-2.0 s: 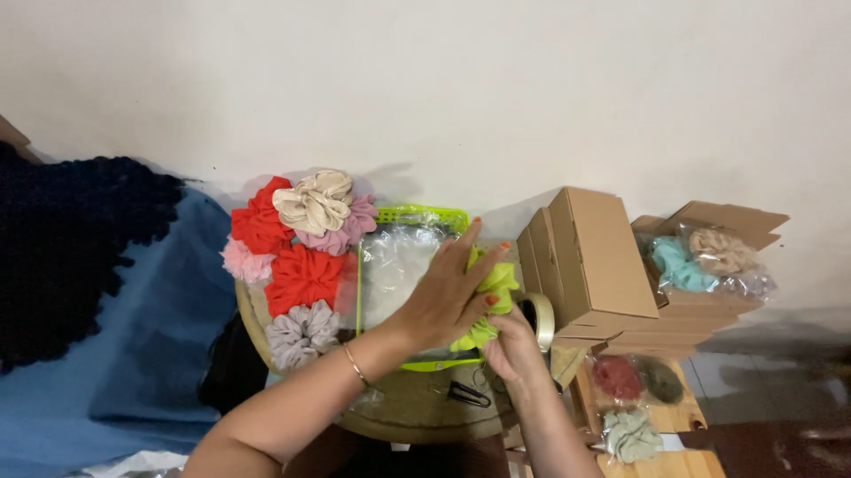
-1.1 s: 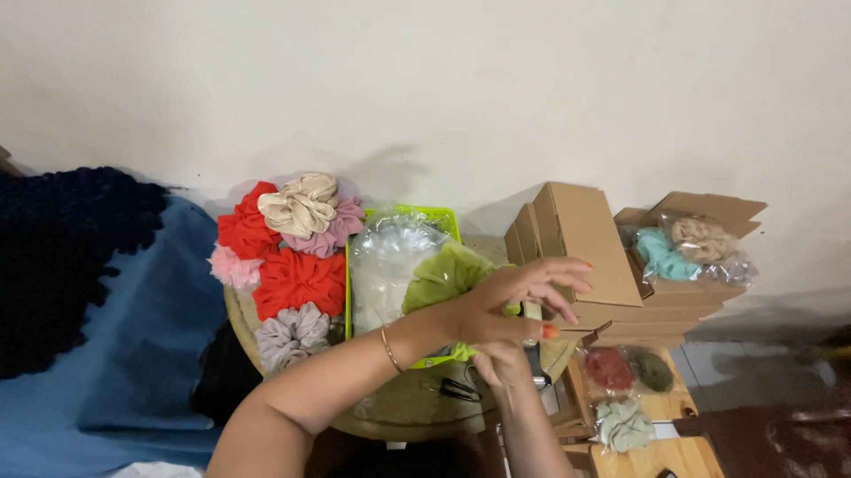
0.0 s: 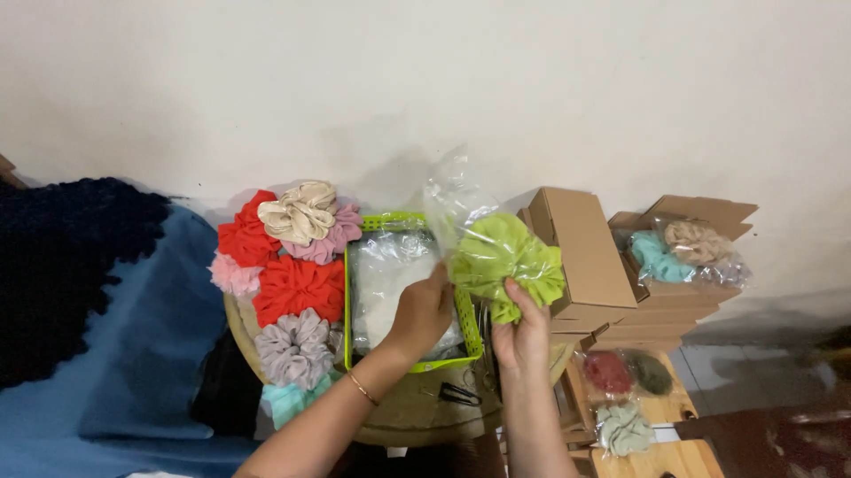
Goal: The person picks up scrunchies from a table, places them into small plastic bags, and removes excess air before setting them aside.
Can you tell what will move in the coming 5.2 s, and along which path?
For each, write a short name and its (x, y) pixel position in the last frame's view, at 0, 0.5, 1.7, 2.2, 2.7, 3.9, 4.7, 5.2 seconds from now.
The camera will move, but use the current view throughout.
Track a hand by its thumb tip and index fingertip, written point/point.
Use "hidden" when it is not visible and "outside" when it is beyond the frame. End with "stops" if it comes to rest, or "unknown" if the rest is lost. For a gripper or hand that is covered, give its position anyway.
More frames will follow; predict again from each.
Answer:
lime green scrunchie: (508, 263) (558, 262) (475, 271) (465, 275) (458, 275) (445, 264) (449, 278) (468, 304)
clear plastic bag: (476, 226) (513, 235) (473, 258) (467, 274) (463, 278) (452, 265) (454, 278) (470, 295)
left hand: (451, 290)/(447, 260) (428, 303)/(446, 285) (484, 301)/(486, 270) (460, 267)/(445, 223) (446, 274)/(408, 272) (428, 257)/(435, 253) (410, 259)/(413, 244) (447, 339)/(434, 247)
right hand: (506, 288)/(521, 271) (559, 273)/(571, 253) (502, 301)/(500, 267) (482, 316)/(481, 285) (477, 283)/(470, 249) (490, 303)/(490, 276) (488, 317)/(488, 315) (487, 283)/(488, 291)

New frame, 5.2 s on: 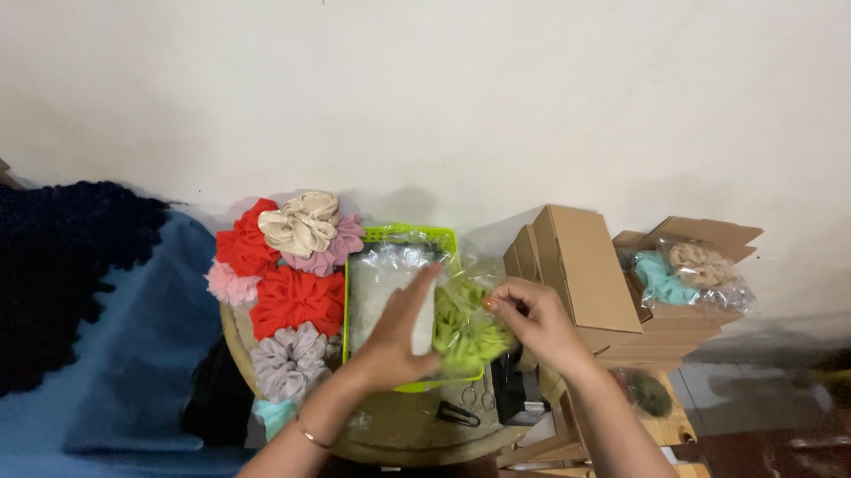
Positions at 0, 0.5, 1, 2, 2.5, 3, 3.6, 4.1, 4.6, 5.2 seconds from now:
lime green scrunchie: (468, 325) (446, 319) (452, 328) (420, 379) (423, 362) (446, 357) (443, 342) (476, 325) (435, 349) (432, 440)
clear plastic bag: (471, 316) (455, 309) (460, 320) (427, 371) (445, 348) (450, 343) (453, 330) (476, 318) (438, 340) (433, 428)
left hand: (446, 362)/(435, 266) (444, 331)/(439, 237) (441, 347)/(462, 254) (419, 381)/(463, 278) (409, 378)/(442, 269) (432, 325)/(457, 305) (432, 293)/(451, 299) (453, 390)/(447, 290) (414, 319)/(439, 304) (428, 396)/(436, 378)
right hand: (488, 304)/(489, 313) (492, 313)/(494, 327) (484, 311)/(464, 308) (478, 352)/(452, 295) (564, 326)/(529, 285) (499, 349)/(495, 353) (490, 347)/(510, 274) (497, 307)/(497, 305) (499, 334)/(538, 289) (466, 387)/(472, 384)

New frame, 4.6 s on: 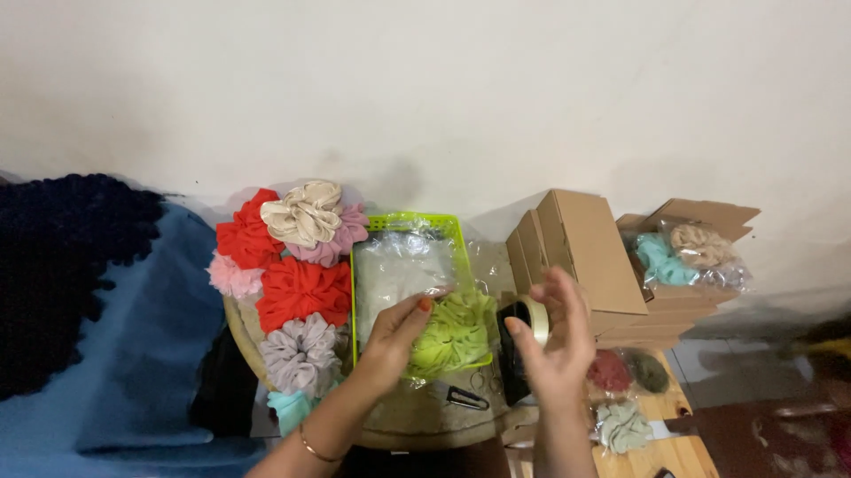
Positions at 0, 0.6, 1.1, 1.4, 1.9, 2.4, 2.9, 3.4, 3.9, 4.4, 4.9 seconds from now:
lime green scrunchie: (449, 335) (451, 427) outside outside outside outside outside outside (632, 460) (692, 427) (673, 432)
clear plastic bag: (452, 325) (451, 416) outside outside outside outside outside outside (638, 463) (692, 427) (673, 432)
left hand: (428, 305)/(451, 290) (445, 381)/(452, 363) (424, 445)/(432, 432) (420, 452)/(424, 434) outside outside/(438, 447) outside/(438, 438) outside/(426, 431) (398, 430)/(415, 408) (383, 414)/(392, 391) (384, 405)/(395, 387)
right hand: (516, 317)/(554, 272) (480, 370)/(486, 367) (459, 444)/(464, 427) (466, 454)/(476, 445) (491, 469)/outside (490, 466)/outside outside/(487, 406) outside/(471, 450) outside/(671, 464) (699, 440)/(705, 448) (697, 448)/(732, 467)

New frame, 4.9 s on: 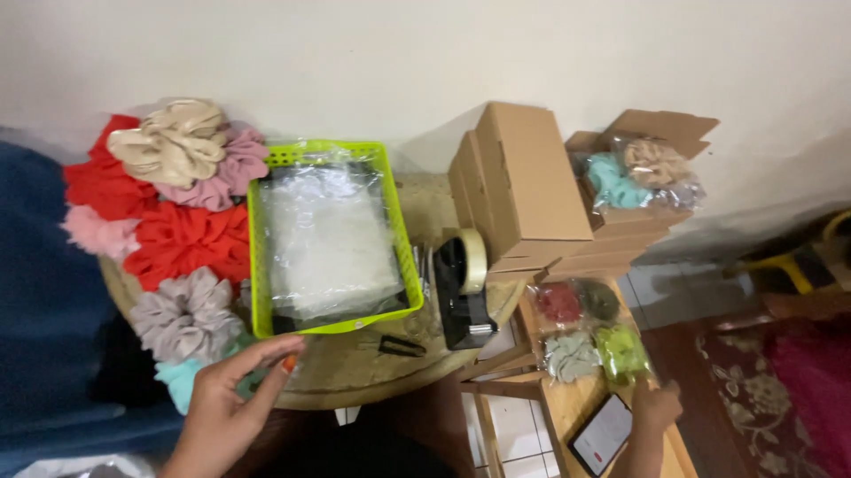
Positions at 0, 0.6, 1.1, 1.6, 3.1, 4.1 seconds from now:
black thread snips: (400, 347) (400, 347) (386, 352) (367, 349) hidden hidden
left hand: (287, 365)/(301, 343) (309, 400)/(321, 384) (323, 387)/(335, 377) (135, 385)/(128, 349) (144, 274)/(128, 247) (166, 250)/(144, 207)
right hand: (641, 369)/(672, 384) (507, 377)/(503, 356) (381, 369)/(378, 353) (369, 366)/(367, 352) (156, 417)/(125, 394) (205, 358)/(179, 343)

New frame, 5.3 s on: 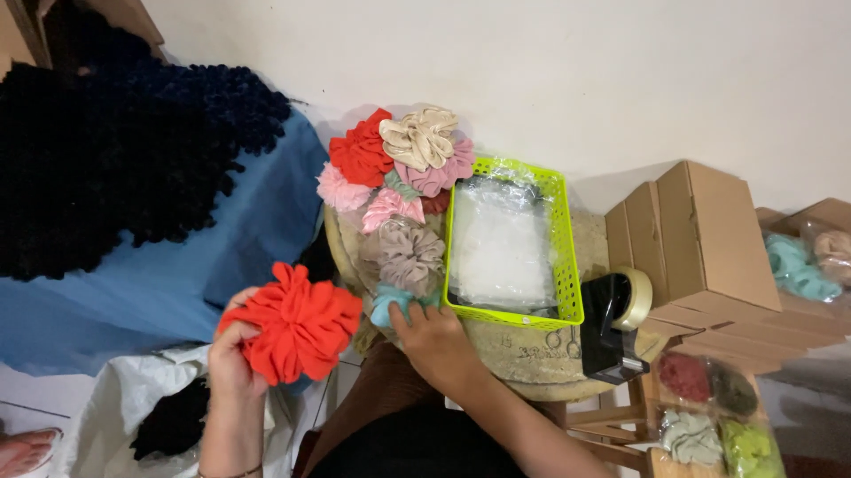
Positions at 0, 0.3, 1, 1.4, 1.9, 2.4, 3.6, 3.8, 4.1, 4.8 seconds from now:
black thread snips: hidden hidden (484, 316) (469, 322) (451, 328) hidden (602, 313) (654, 321) (624, 300) (561, 256)
large red scrunchie: (293, 325) (314, 344) (371, 365) (378, 363) (396, 349) (442, 335) (553, 315) (569, 268) (564, 251) (538, 234)
turquoise scrunchie: (395, 305) (390, 318) (441, 324) (404, 215) (412, 221) stops
left hand: (256, 332)/(260, 297) (284, 342)/(295, 309) (349, 348)/(374, 308) (357, 344)/(382, 308) (368, 340)/(394, 279) (446, 341)/(427, 273) (561, 326)/(552, 232) (559, 288)/(554, 200) (550, 279)/(549, 197) (524, 262)/(517, 191)
right hand: (412, 324)/(397, 306) (403, 327)/(401, 305) (458, 319)/(448, 289) (411, 236)/(411, 208) (418, 353)/(417, 287) (477, 328)/(471, 267) (567, 316)/(594, 263) (680, 318)/(644, 277) (577, 277)/(562, 254) (545, 248)/(536, 242)

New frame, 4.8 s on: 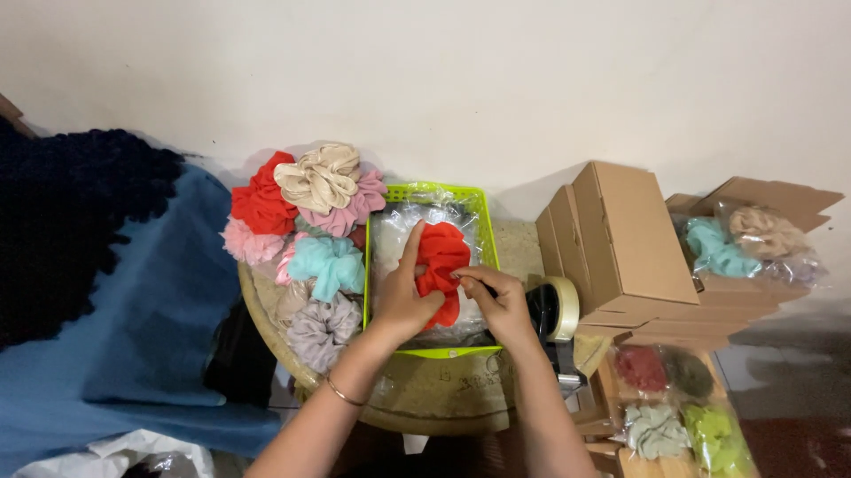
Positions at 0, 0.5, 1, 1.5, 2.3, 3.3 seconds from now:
left hand: (439, 298)/(424, 223) (438, 300)/(425, 227) (428, 275)/(417, 228) (427, 285)/(423, 233) (436, 294)/(428, 230) (427, 260)/(422, 226)
right hand: (462, 278)/(452, 273) (462, 276)/(457, 258) (457, 290)/(444, 279) (479, 276)/(466, 264) (483, 274)/(473, 262) (458, 296)/(444, 281)

